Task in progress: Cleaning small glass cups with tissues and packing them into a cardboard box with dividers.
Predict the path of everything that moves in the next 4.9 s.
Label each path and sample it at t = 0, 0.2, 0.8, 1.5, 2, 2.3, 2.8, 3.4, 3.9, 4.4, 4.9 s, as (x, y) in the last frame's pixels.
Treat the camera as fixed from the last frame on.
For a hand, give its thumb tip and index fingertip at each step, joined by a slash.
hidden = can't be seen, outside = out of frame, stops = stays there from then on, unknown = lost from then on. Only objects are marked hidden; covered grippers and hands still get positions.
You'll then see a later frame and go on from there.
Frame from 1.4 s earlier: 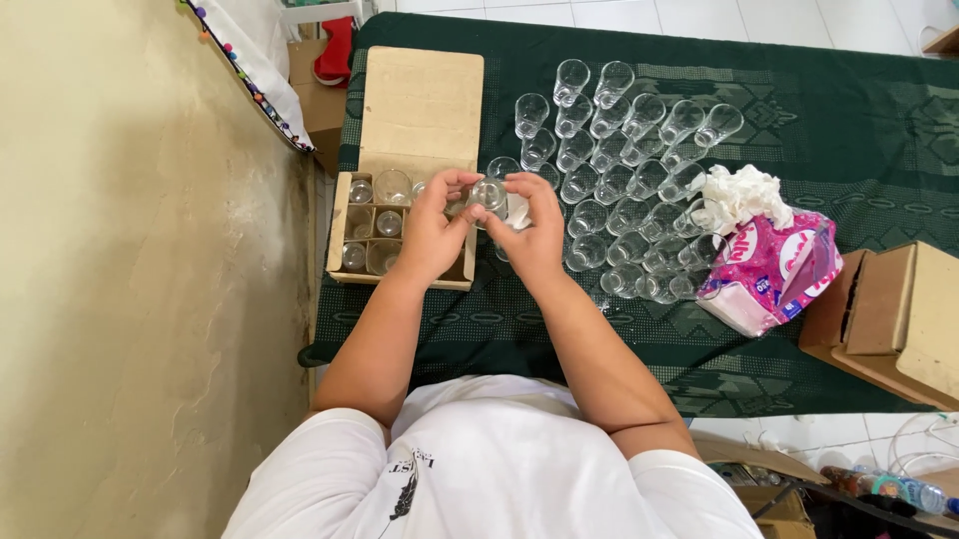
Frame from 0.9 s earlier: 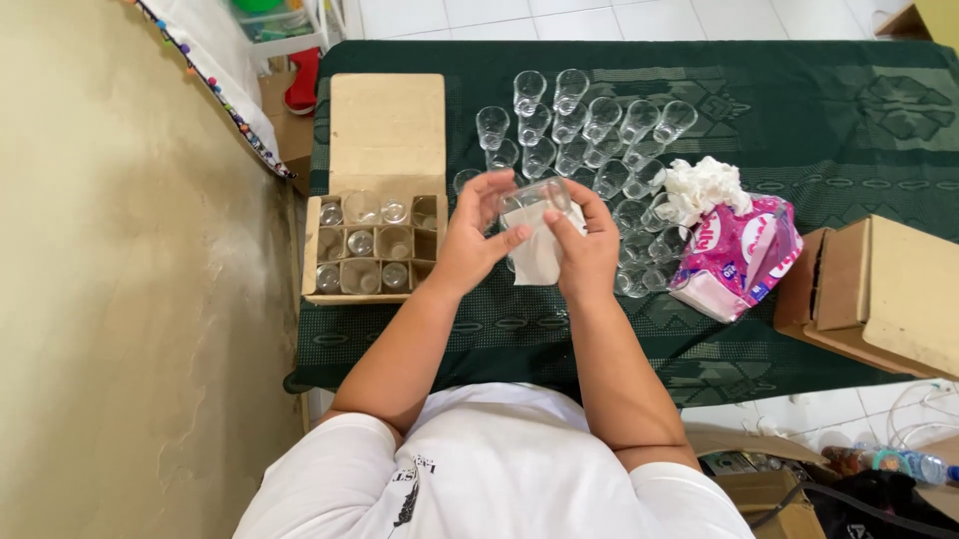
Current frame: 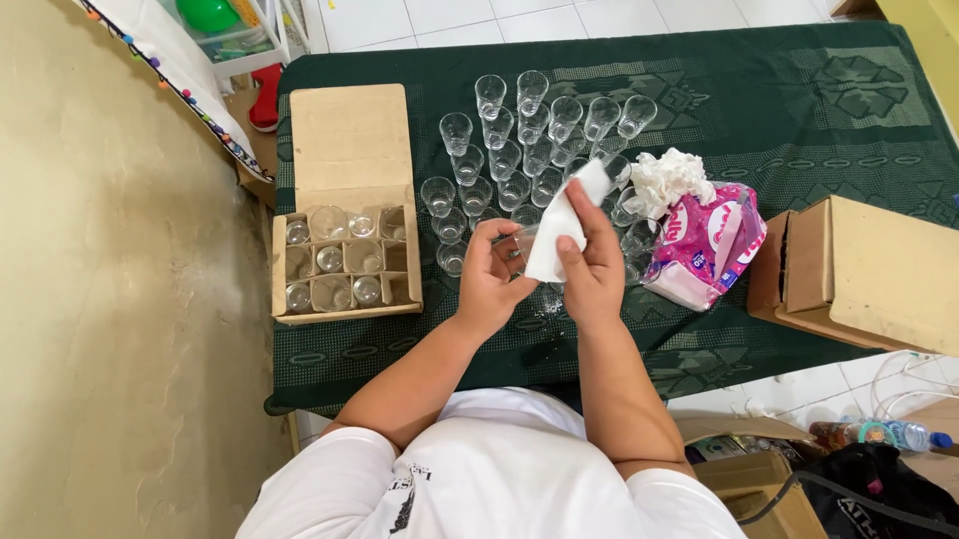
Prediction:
small clear glass cup: (536, 243) (533, 242) (532, 238) (569, 236) (598, 235) (554, 224) (525, 205) (508, 208) (525, 212) (524, 227) (562, 229)
white tissue sheet: (562, 228) (549, 239) (553, 240) (531, 216) (567, 245) (543, 233) (524, 211) (507, 211) (526, 222) (527, 227) (551, 233)
left hand: (546, 271)/(514, 230) (539, 268)/(506, 232) (537, 263)/(511, 223) (525, 257)/(516, 227) (459, 209)/(471, 194) (528, 230)/(548, 201) (507, 222)/(512, 202) (498, 208)/(513, 192) (514, 236)/(485, 193) (497, 214)/(513, 212) (518, 231)/(504, 220)
right hand: (564, 235)/(577, 194) (562, 235)/(563, 201) (565, 232)/(568, 202) (522, 267)/(513, 239) (639, 236)/(619, 187) (572, 250)/(585, 191) (528, 273)/(534, 213) (510, 274)/(509, 223) (560, 245)/(555, 194) (549, 245)/(548, 199) (581, 234)/(568, 201)

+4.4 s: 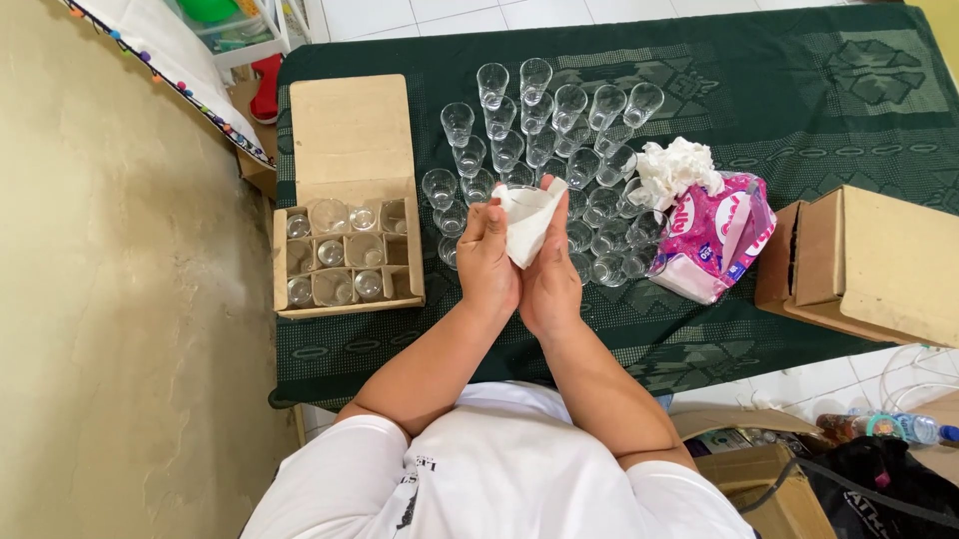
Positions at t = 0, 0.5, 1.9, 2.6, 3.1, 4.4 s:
small clear glass cup: (524, 219) (564, 220) (540, 245) (527, 241) (514, 250) hidden
white tissue sheet: (527, 219) (552, 225) (552, 222) (621, 192) (541, 270) (518, 267)
left hand: (497, 205)/(513, 203) (518, 223)/(503, 211) (558, 276)/(541, 211) (545, 264)/(523, 206) (533, 285)/(528, 227) (518, 214)/(525, 236)
right hand: (550, 236)/(549, 189) (583, 225)/(570, 191) (557, 242)/(546, 230) (642, 236)/(652, 233) (512, 320)/(535, 267) (510, 284)/(527, 243)

